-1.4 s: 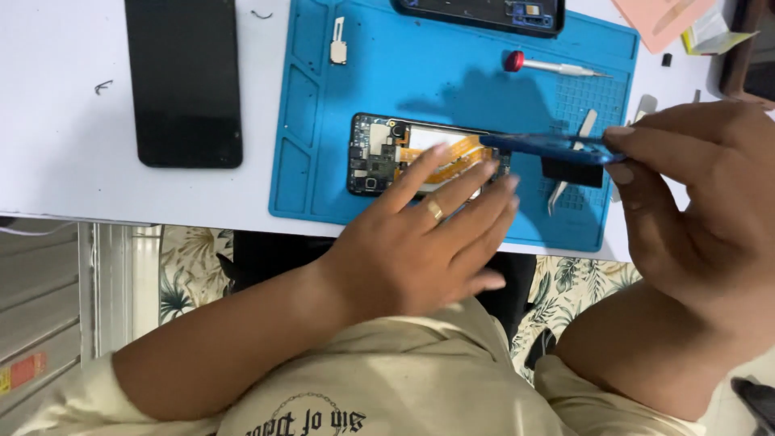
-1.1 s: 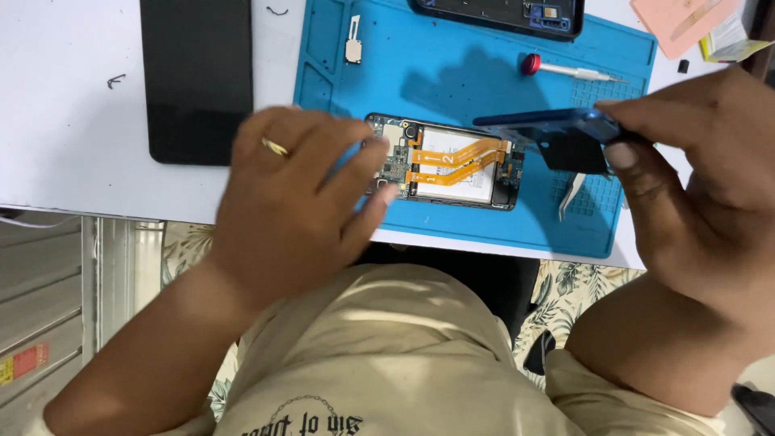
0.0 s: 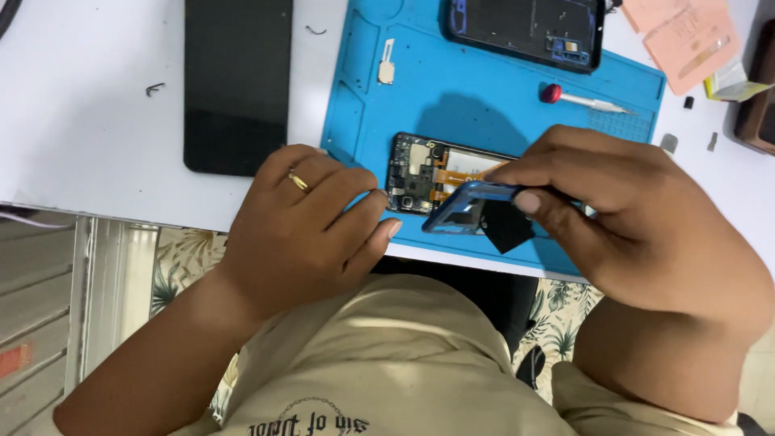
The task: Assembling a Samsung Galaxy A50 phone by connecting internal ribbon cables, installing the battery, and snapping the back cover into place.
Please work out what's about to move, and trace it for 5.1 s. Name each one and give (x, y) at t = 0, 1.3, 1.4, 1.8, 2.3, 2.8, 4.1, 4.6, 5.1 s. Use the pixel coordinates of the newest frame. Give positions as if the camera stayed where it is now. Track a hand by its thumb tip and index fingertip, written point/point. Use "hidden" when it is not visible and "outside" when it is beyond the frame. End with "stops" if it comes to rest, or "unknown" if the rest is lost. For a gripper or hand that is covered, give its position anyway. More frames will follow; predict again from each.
Samsung Galaxy A50 phone body: (470, 177) (470, 177) (470, 177) (459, 190) (464, 193) (471, 200) (495, 191) (487, 210) (503, 204)
blue phone midframe: (503, 203) (458, 180) (459, 180) (456, 183) (460, 189) (468, 197) (499, 192) (489, 210) (503, 203)
left hand: (391, 216)/(375, 211) (400, 209)/(357, 220) (398, 209)/(359, 217) (392, 202)/(370, 203) (392, 208)/(371, 199) (400, 210)/(394, 184) (456, 208)/(460, 196) (459, 226)/(462, 202) (381, 159)/(403, 135)
right hand: (526, 195)/(484, 176) (453, 137)/(430, 127) (455, 140)/(432, 121) (477, 163)/(436, 112) (452, 152)/(444, 160) (470, 171)/(460, 170) (539, 190)/(523, 181) (529, 213)/(520, 196) (522, 209)/(520, 190)

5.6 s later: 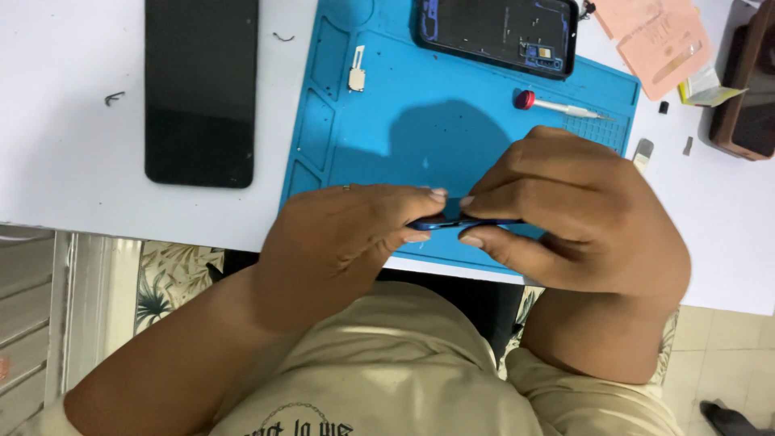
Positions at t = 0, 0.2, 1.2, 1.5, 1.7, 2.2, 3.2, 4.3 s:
Samsung Galaxy A50 phone body: (453, 223) (436, 226) (467, 219) (480, 222) (486, 221) (477, 225) (480, 223) (474, 250)
blue phone midframe: (453, 224) (436, 228) (466, 230) (479, 230) (485, 229) (475, 232) (478, 234) (474, 250)
left hand: (402, 231)/(433, 206) (416, 247)/(432, 209) (417, 244)/(430, 215) (422, 247)/(432, 220) (420, 246)/(429, 218) (421, 247)/(432, 218) (420, 251)/(431, 226) (396, 234)/(406, 228)
right hand: (466, 237)/(474, 214) (462, 234)/(465, 235) (521, 234)/(521, 222) (532, 244)/(519, 222) (554, 239)/(555, 220) (509, 238)/(505, 222) (546, 242)/(548, 226) (574, 203)/(559, 218)

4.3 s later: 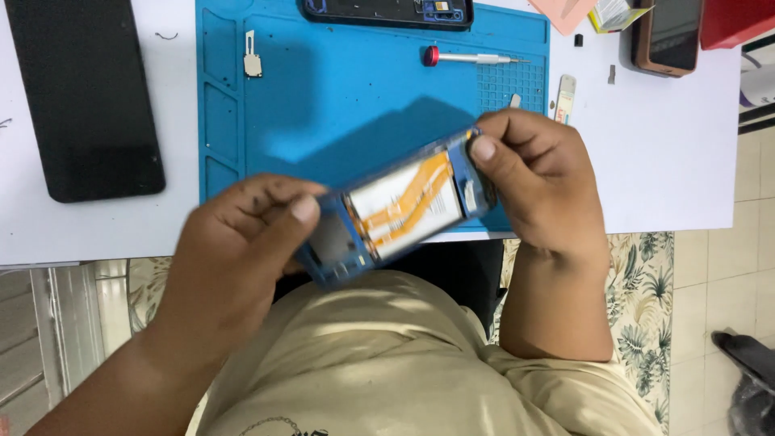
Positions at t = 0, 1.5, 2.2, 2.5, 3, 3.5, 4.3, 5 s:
Samsung Galaxy A50 phone body: (394, 206) (378, 326) (371, 309) (366, 292) (343, 269) (322, 240) (288, 217) (359, 173)
blue phone midframe: (394, 206) (378, 326) (371, 309) (366, 292) (343, 269) (322, 240) (288, 217) (359, 173)
left hand: (308, 204)/(325, 198) (375, 258)/(350, 295) (341, 227)/(341, 270) (326, 206)/(319, 256) (290, 180)/(290, 233) (251, 148)/(282, 185) (183, 144)/(235, 175) (323, 256)/(334, 295)
right hand: (479, 141)/(473, 159) (393, 255)/(419, 282) (414, 227)/(427, 260) (407, 230)/(426, 258) (389, 237)/(401, 263) (394, 262)/(393, 288) (361, 294)/(368, 294) (431, 248)/(427, 255)

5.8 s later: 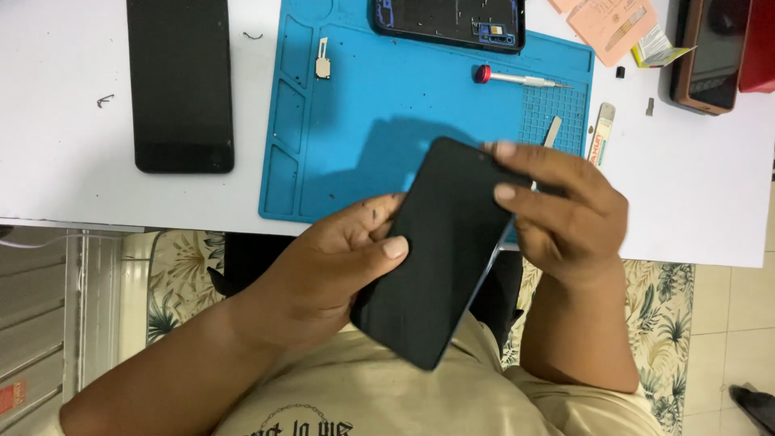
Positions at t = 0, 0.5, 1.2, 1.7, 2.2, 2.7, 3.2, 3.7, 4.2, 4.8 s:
Samsung Galaxy A50 phone body: (438, 252) (405, 159) (407, 151) (407, 158) (406, 174) (415, 200) (416, 209) (402, 174) (406, 155) (403, 155)
blue phone midframe: (487, 269) hidden hidden hidden (439, 189) (446, 215) (445, 224) (433, 187) hidden hidden
left hand: (407, 237)/(443, 195) (382, 169)/(398, 125) (390, 160)/(398, 126) (386, 167)/(396, 129) (390, 164)/(408, 140) (393, 184)/(414, 148) (400, 189)/(428, 165) (377, 166)/(389, 130) (378, 161)/(375, 114) (377, 163)/(366, 114)
right hand: (523, 203)/(500, 194) (468, 179)/(462, 168) (460, 172)/(457, 158) (463, 170)/(455, 159) (475, 178)/(478, 151) (483, 182)/(466, 176) (502, 185)/(483, 173) (521, 161)/(505, 138) (450, 192)/(460, 169) (449, 192)/(457, 170)

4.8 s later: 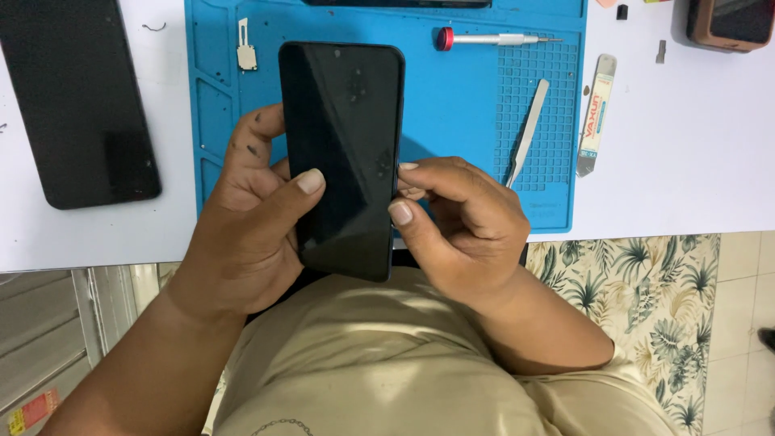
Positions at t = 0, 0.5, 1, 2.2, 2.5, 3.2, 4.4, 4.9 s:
Samsung Galaxy A50 phone body: (343, 161) (341, 160) (338, 159) (342, 161) (342, 159) (343, 156) (376, 149) (372, 166)
left hand: (311, 175)/(299, 112) (311, 177)/(296, 112) (310, 175)/(298, 114) (314, 174)/(294, 114) (312, 174)/(294, 109) (307, 172)/(308, 107) (339, 193)/(374, 163) (337, 187)/(372, 171)
right hand: (400, 202)/(407, 174) (399, 199)/(403, 168) (390, 205)/(399, 164) (387, 203)/(403, 156) (392, 198)/(403, 155) (391, 190)/(406, 149) (416, 150)/(421, 114) (458, 162)/(430, 123)

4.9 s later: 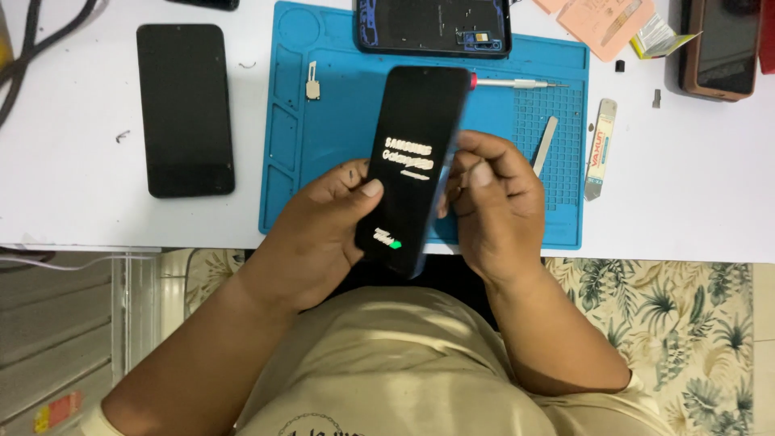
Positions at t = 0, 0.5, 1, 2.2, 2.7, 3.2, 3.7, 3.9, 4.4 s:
Samsung Galaxy A50 phone body: (409, 170) (399, 172) (432, 176) (416, 167) (418, 164) (420, 164) (426, 163) (436, 166) (441, 90)
blue phone midframe: (443, 176) (399, 172) (432, 176) (416, 167) (418, 164) (420, 164) (426, 163) (436, 164) hidden
small blue SIM tray: (477, 38) (477, 38) (477, 38) (477, 38) (471, 36) (475, 37) outside outside (477, 12)
left hand: (382, 183)/(409, 176) (379, 182)/(442, 204) (421, 239)/(435, 201) (363, 219)/(362, 141) (362, 222)/(354, 148) (362, 215)/(355, 148) (377, 207)/(384, 142) (394, 176)/(386, 162) (387, 117)/(388, 118)
right hand: (479, 168)/(456, 140) (449, 193)/(438, 129) (453, 166)/(460, 143) (426, 143)/(407, 126) (485, 33)/(479, 11) (494, 36)/(493, 35) outside outside (487, 16)/(488, 32)

